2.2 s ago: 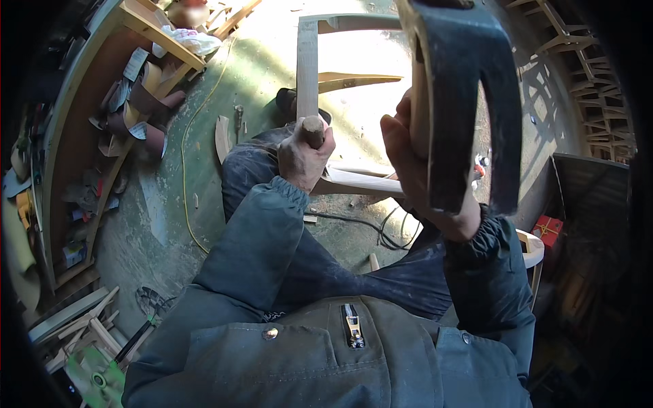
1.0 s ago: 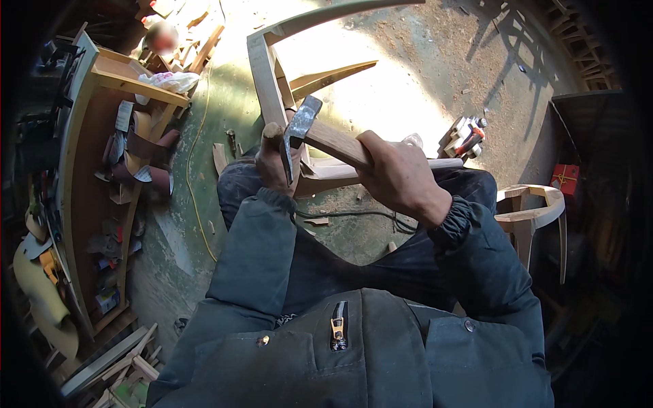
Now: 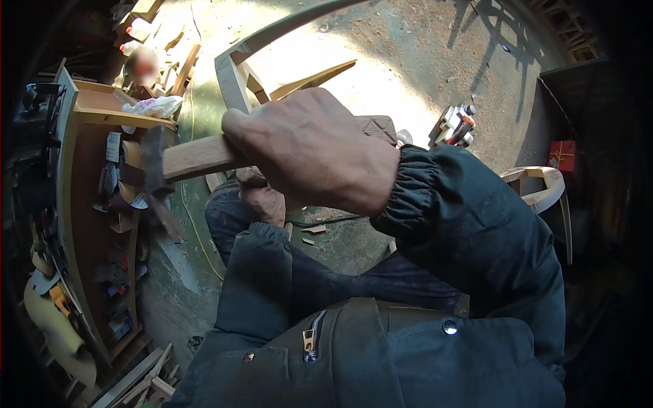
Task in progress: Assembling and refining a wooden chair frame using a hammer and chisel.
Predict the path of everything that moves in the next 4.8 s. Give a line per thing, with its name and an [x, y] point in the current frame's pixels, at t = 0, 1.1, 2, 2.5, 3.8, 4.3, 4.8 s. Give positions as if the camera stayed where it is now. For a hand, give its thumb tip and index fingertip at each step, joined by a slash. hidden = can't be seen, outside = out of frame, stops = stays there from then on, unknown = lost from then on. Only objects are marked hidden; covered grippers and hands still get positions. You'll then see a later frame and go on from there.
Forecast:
claw hammer with wooden handle: [204, 156] [352, 161] [331, 142] [264, 48] [345, 147] [321, 149] [272, 127]
wood-handled chisel: [251, 177] [251, 174] [267, 137] [266, 144] [262, 160] [263, 184] [264, 181]
left hand: [256, 170]/[255, 158] [255, 161]/[246, 160] [294, 135]/[288, 133] [285, 140]/[270, 135] [282, 153]/[272, 158] [289, 174]/[276, 175] [278, 168]/[271, 168]
right hand: [253, 150]/[258, 135] [374, 195]/[379, 180] [359, 170]/[361, 156] [298, 107]/[304, 84] [362, 178]/[369, 166] [346, 180]/[351, 160] [312, 167]/[320, 128]

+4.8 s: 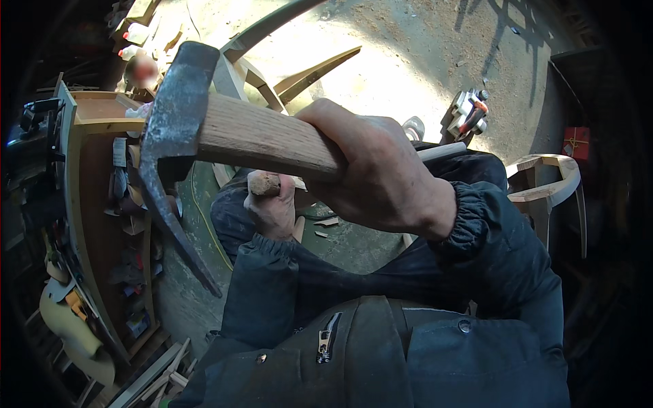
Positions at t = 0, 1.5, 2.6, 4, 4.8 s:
claw hammer with wooden handle: [255, 138] [322, 149] [283, 148] [312, 144] [264, 176]
wood-handled chisel: [265, 184] [257, 173] [263, 183] [264, 174] hidden
right hand: [303, 176]/[307, 133] [360, 169]/[361, 158] [323, 172]/[309, 135] [346, 173]/[348, 160] [295, 162]/[294, 148]

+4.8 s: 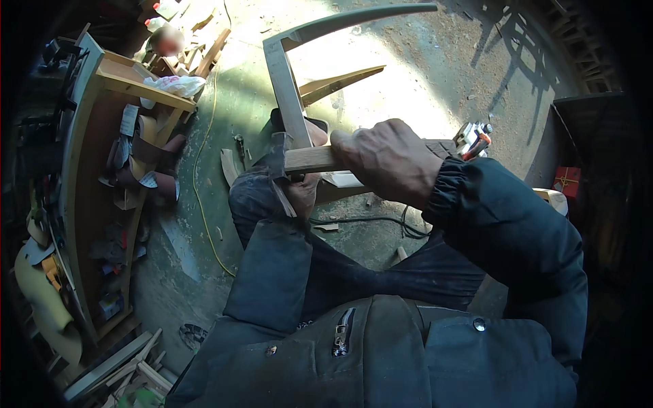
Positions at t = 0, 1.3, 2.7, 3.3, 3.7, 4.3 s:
claw hammer with wooden handle: [311, 159] [315, 157] [309, 145] [322, 160] [338, 157] [280, 174]
left hand: [304, 167]/[298, 164] [308, 162]/[296, 157] [309, 173]/[298, 166] [298, 161]/[292, 163] [314, 167]/[305, 164] [298, 178]/[287, 172]
right hand: [346, 151]/[347, 138] [353, 144]/[348, 134] [358, 160]/[354, 142] [366, 166]/[369, 161] [380, 164]/[380, 158] [328, 166]/[326, 155]

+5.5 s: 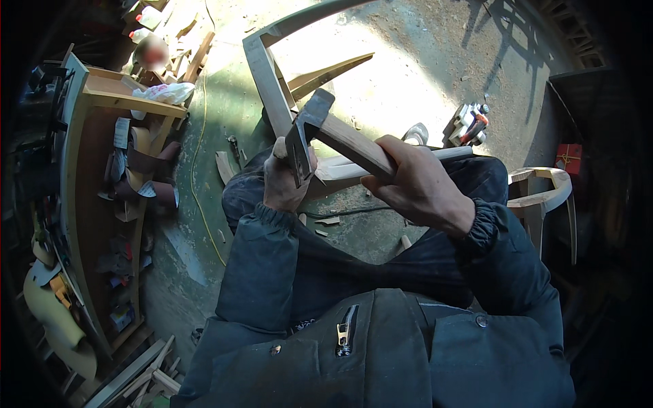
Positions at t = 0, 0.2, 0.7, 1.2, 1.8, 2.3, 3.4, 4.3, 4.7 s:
claw hammer with wooden handle: [347, 141] [317, 151] [318, 130] [318, 137] [322, 143] [312, 164] [325, 150] [288, 163] [321, 137]
wood-handled chisel: [283, 151] [282, 155] [280, 167] [289, 167] [283, 167] hidden [290, 166] [285, 162] [283, 160]
left hand: [310, 152]/[303, 152] [306, 158]/[303, 166] [307, 157]/[299, 159] [314, 157]/[310, 152] [300, 161]/[297, 155] [298, 179]/[286, 165] [307, 154]/[302, 150] [299, 159]/[295, 159] [298, 154]/[296, 155]
right hand: [369, 183]/[377, 162] [364, 160]/[369, 144] [364, 154]/[365, 139] [358, 165]/[361, 142] [368, 160]/[370, 149] [352, 157]/[353, 147] [366, 165]/[370, 157] [340, 153]/[339, 140] [365, 156]/[368, 148]

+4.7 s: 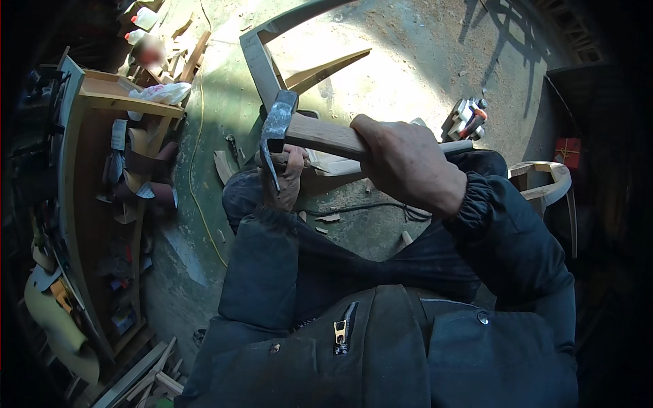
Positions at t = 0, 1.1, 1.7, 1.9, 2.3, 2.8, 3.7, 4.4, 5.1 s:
claw hammer with wooden handle: [320, 136] [281, 106] [287, 141] [290, 143] [373, 126] [271, 218] [309, 210] [400, 169] [450, 48]
wood-handled chisel: [282, 159] [283, 154] [284, 162] [289, 162] [268, 165] [259, 193] [272, 205] [253, 135] [337, 121]
wooden chair frame: [267, 87] [267, 87] [267, 87] [267, 87] [267, 87] [275, 152] [269, 149] [288, 132] [309, 95]
left hand: [297, 154]/[295, 155] [307, 150]/[306, 153] [304, 153]/[305, 153] [310, 151]/[309, 152] [244, 146]/[265, 155] [232, 210]/[242, 180] [295, 199]/[290, 174] [266, 119]/[269, 130] [345, 106]/[345, 114]
right hand: [365, 153]/[367, 146] [332, 118]/[336, 113] [330, 144]/[335, 127] [333, 134]/[341, 133] [382, 170]/[389, 141] [313, 212]/[315, 194] [327, 262]/[326, 220] [380, 190]/[385, 179] [432, 62]/[431, 58]

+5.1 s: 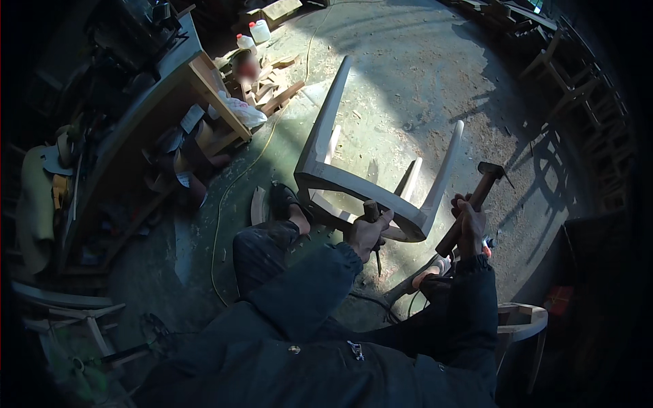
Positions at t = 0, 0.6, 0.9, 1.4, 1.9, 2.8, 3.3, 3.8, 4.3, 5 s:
claw hammer with wooden handle: [480, 194] [399, 219] [429, 214] [460, 215] [460, 250] [451, 310] [457, 312] [469, 316] [524, 323] [565, 342]
wood-handled chisel: [372, 218] [284, 180] [316, 213] [364, 262] [368, 274] [423, 320] [438, 299] [430, 280] [432, 266] [427, 265]
wooden chair frame: [362, 189] [357, 194] [373, 213] [405, 231] [412, 237] stops
left hand: [384, 210]/[381, 215] [300, 173]/[296, 183] [333, 214]/[325, 220] [384, 255]/[376, 260] [385, 265]/[382, 264] [424, 327]/[433, 312] [440, 296]/[445, 285] [451, 285]/[460, 275] [451, 266]/[447, 255] [445, 265]/[441, 256]
right hand: [461, 201]/[463, 197] [377, 227]/[383, 222] [412, 207]/[411, 207] [443, 220]/[445, 215] [444, 252]/[444, 246] [441, 315]/[444, 304] [439, 321]/[446, 307] [443, 324]/[458, 310] [496, 323]/[519, 310] [547, 333]/[557, 324]

